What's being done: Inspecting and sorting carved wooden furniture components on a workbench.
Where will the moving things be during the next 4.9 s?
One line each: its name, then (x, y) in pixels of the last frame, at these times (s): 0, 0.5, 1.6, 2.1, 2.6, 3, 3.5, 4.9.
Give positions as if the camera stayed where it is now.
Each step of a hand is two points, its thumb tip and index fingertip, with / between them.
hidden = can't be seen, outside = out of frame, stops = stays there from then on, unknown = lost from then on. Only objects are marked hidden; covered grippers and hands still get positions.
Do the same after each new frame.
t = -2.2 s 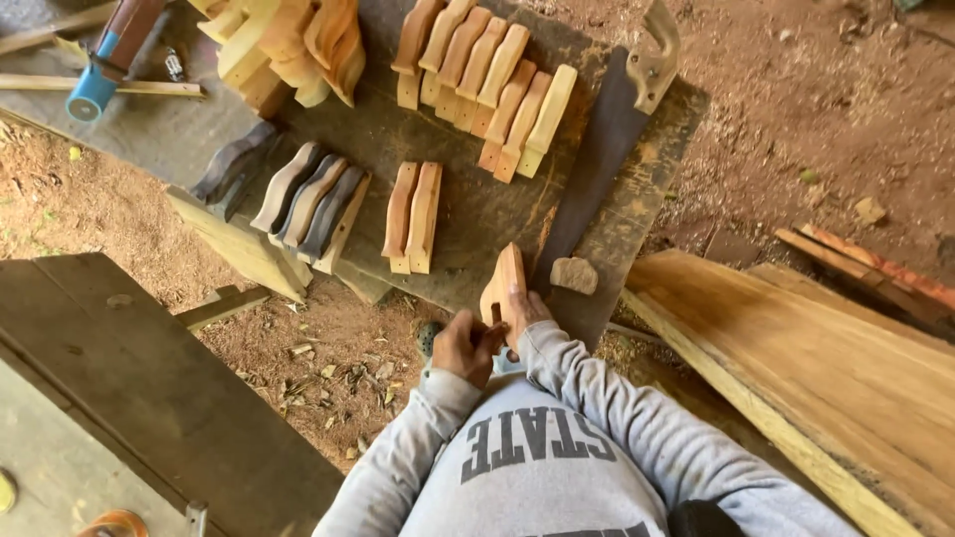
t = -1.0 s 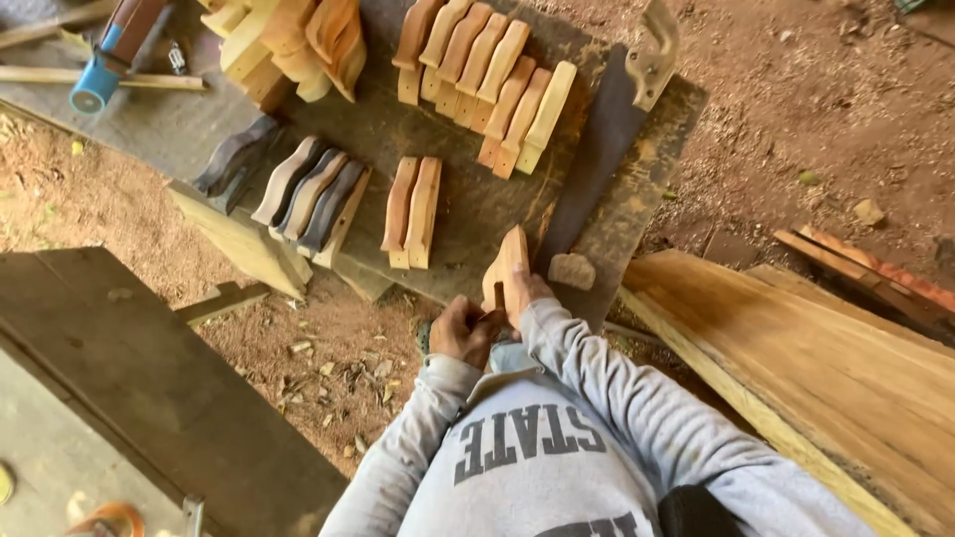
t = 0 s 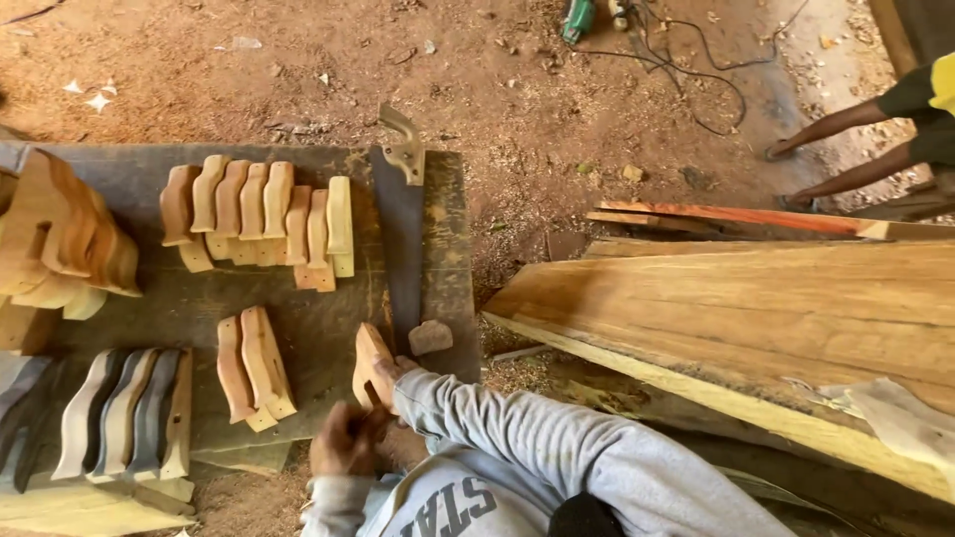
forked carved wooden piece: (370, 365) (380, 322) (366, 392) (353, 416) (339, 440) (427, 349) (430, 366) (441, 369)
small piece of sandpaper: (373, 421) (359, 404) hidden hidden hidden (407, 356) (397, 330) (411, 333)
left hand: (383, 416)/(373, 425) (335, 408)/(333, 405) (333, 423)/(329, 446) unknown
right hand: (380, 359)/(381, 368) (378, 364)/(380, 369) (378, 428)/(363, 383) unknown

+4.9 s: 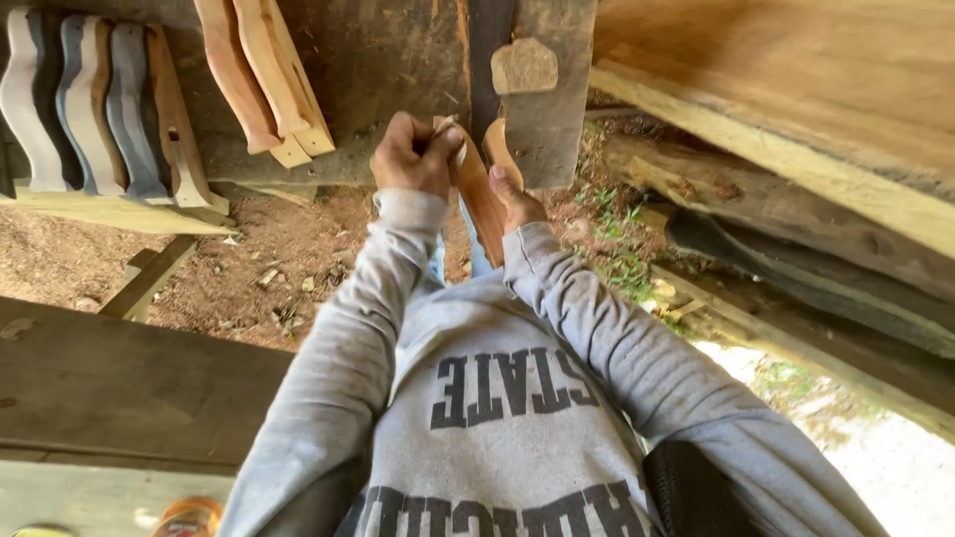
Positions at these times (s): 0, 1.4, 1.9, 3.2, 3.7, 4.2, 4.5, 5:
forked carved wooden piece: (482, 191) (496, 226) (513, 151) (527, 168) (516, 227) (506, 233) (473, 240) (462, 250)
small piece of sandpaper: (452, 140) (410, 209) (472, 302) (519, 342) (457, 330) (463, 332) (434, 249) (426, 247)
left hand: (454, 133)/(438, 144) (430, 198)/(422, 207) (507, 286)/(493, 293) (542, 341)/(510, 337) (451, 315)/(436, 329) (488, 323)/(469, 334) (450, 240)/(443, 256) (440, 226)/(432, 247)
right hand: (490, 165)/(488, 182) (531, 194)/(482, 206) (543, 138)/(494, 156) (570, 146)/(505, 178) (584, 219)/(496, 197) (564, 208)/(474, 200) (488, 201)/(458, 237) (462, 234)/(462, 252)

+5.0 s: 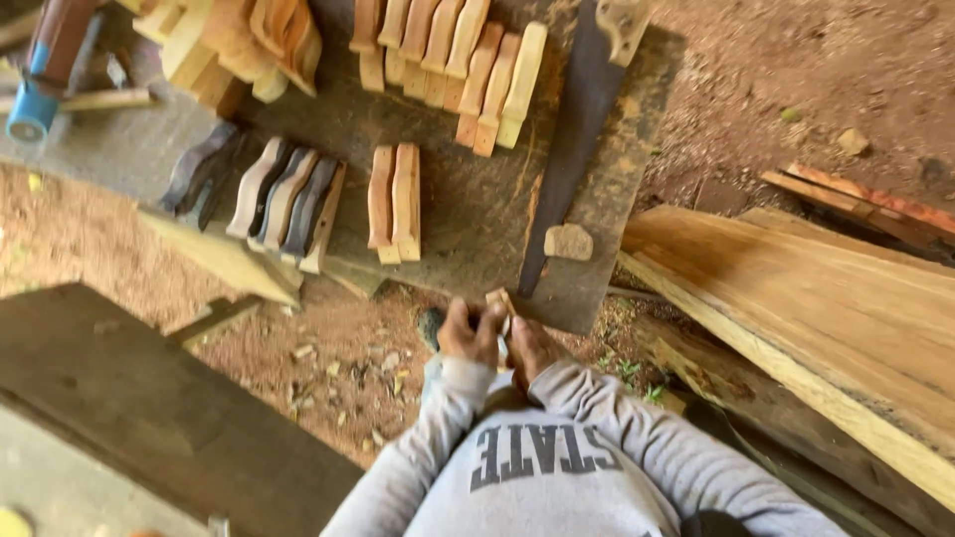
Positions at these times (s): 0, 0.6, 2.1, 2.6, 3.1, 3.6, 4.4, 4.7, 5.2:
forked carved wooden piece: (506, 328) (516, 340) (509, 335) (514, 328) (511, 315) (502, 309) (538, 362) (548, 334) (540, 347)
small piece of sandpaper: (483, 313) (489, 301) hidden hidden hidden hidden (486, 362) (533, 352) (544, 334)
left hand: (498, 300)/(487, 315) (511, 297)/(500, 302) (485, 317)/(472, 323) (487, 321)/(475, 340) (503, 302)/(486, 321) (499, 303)/(483, 317) (512, 351)/(500, 362) (552, 365)/(539, 362) (560, 345)/(536, 345)
right hand: (510, 315)/(504, 331) (506, 342)/(509, 330) (513, 351)/(513, 331) (519, 342)/(509, 318) (512, 290)/(502, 321) (514, 286)/(504, 320) (557, 326)/(530, 332) (571, 316)/(540, 333) (566, 330)/(533, 335)

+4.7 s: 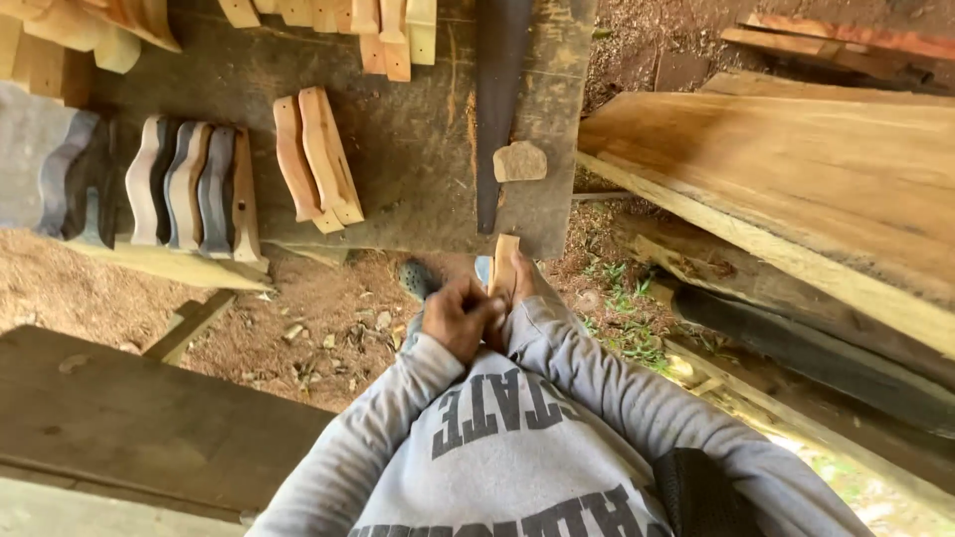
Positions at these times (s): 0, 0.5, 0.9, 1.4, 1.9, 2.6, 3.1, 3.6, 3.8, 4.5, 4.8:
forked carved wooden piece: (503, 280) (496, 295) (502, 285) (489, 301) (493, 293) (492, 280) (494, 292) (496, 282) (499, 284) (494, 283) (495, 297)
small piece of sandpaper: (485, 303) (494, 282) (488, 273) (480, 262) (477, 295) (469, 282) (438, 298) (476, 301) (475, 308) (464, 322) (459, 296)
left hand: (506, 311)/(494, 312) (512, 289)/(488, 295) (507, 289)/(490, 294) (501, 269)/(485, 275) (485, 296)/(474, 306) (495, 297)/(478, 304) (457, 301)/(442, 313) (508, 312)/(490, 313) (501, 312)/(482, 315) (494, 319)/(483, 327) (481, 294)/(465, 299)
right hand: (521, 257)/(496, 281) (519, 272)/(486, 285) (496, 264)/(485, 271) (488, 268)/(476, 275) (497, 264)/(481, 275) (504, 261)/(493, 276) (505, 249)/(473, 275) (507, 257)/(490, 270) (508, 250)/(489, 266) (505, 248)/(489, 266) (510, 264)/(484, 277)

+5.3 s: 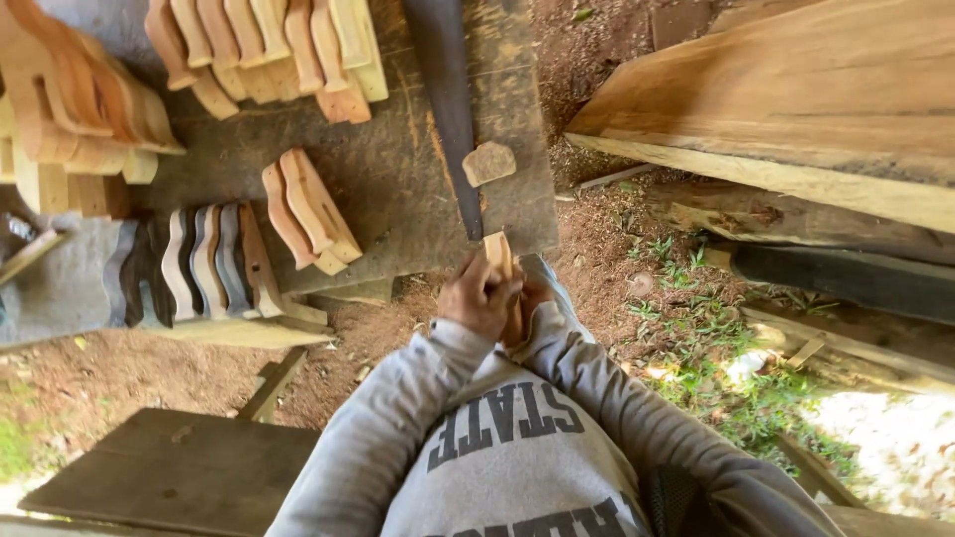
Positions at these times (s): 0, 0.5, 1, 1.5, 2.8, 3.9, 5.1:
forked carved wooden piece: (503, 276) (487, 255) (489, 267) (529, 280) (560, 306) (542, 318) (540, 302)
small piece of sandpaper: hidden hidden hidden (466, 321) (486, 322) (466, 290) (522, 259)
left hand: (521, 281)/(499, 286) (511, 291)/(495, 298) (542, 307)/(520, 303) (450, 301)/(452, 311) (461, 281)/(501, 287) (465, 283)/(464, 280) (525, 258)/(526, 236)
right hand: (526, 268)/(505, 281) (544, 280)/(524, 286) (519, 278)/(502, 277) (542, 272)/(545, 250) (544, 315)/(505, 274) (539, 322)/(499, 283) (533, 262)/(531, 276)

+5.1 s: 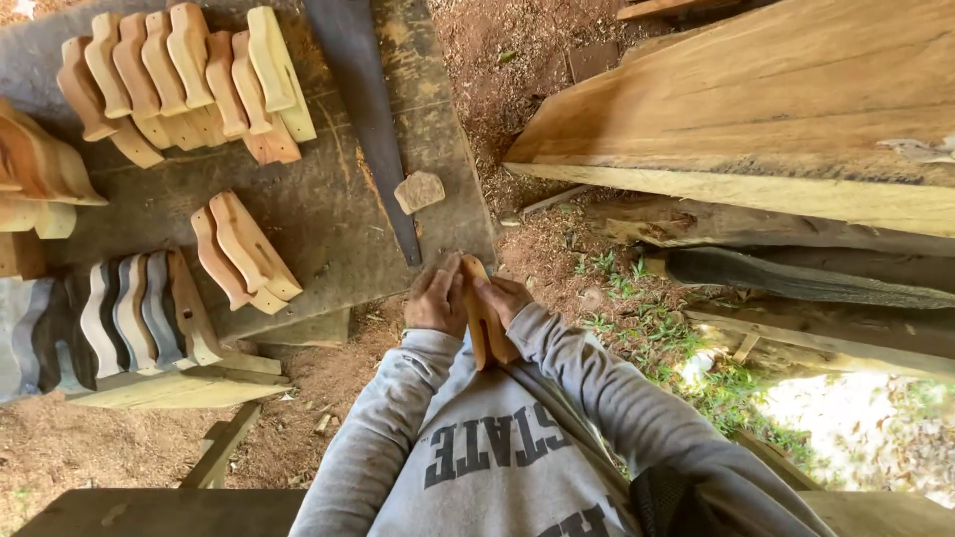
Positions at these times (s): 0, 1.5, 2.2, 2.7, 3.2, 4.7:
small piece of sandpaper: (455, 274) hidden (460, 269) (459, 266) (462, 249) (462, 241)
left hand: (459, 273)/(458, 252) (461, 270)/(469, 254) (462, 266)/(459, 272) (466, 256)/(455, 272) (461, 258)/(456, 253) (462, 272)/(472, 243)

